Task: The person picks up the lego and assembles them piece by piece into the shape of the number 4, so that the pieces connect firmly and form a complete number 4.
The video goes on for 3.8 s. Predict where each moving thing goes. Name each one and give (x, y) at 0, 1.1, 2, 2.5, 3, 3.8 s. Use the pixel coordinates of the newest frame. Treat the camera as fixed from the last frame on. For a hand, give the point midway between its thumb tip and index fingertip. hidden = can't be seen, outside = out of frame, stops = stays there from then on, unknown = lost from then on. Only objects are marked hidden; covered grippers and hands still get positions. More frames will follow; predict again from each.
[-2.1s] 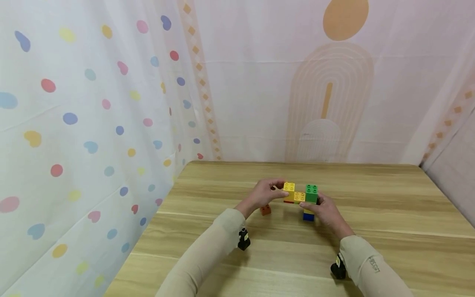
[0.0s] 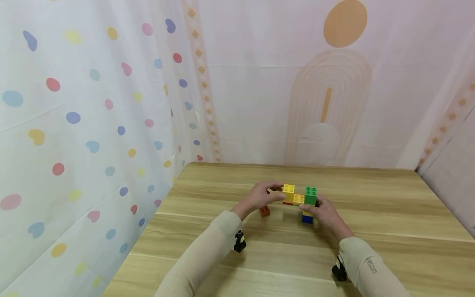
brown lego brick: (265, 211) (264, 210) (264, 210) (262, 209) (259, 197) (280, 171)
left hand: (273, 189) (251, 207) (254, 210) (252, 210) (249, 197) (270, 171)

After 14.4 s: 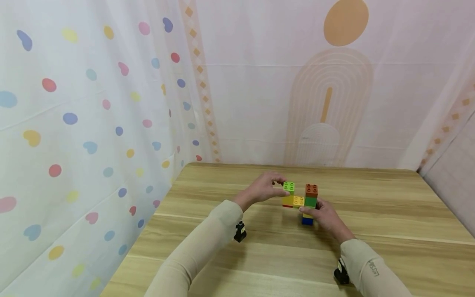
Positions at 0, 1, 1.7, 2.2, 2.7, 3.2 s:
brown lego brick: (312, 191) (312, 190) (312, 191) (309, 188) (307, 184) (304, 183)
left hand: (278, 190) (278, 192) (278, 196) (277, 195) (271, 190) (268, 189)
right hand: (289, 203) (289, 203) (290, 204) (301, 197) (299, 194) (297, 192)

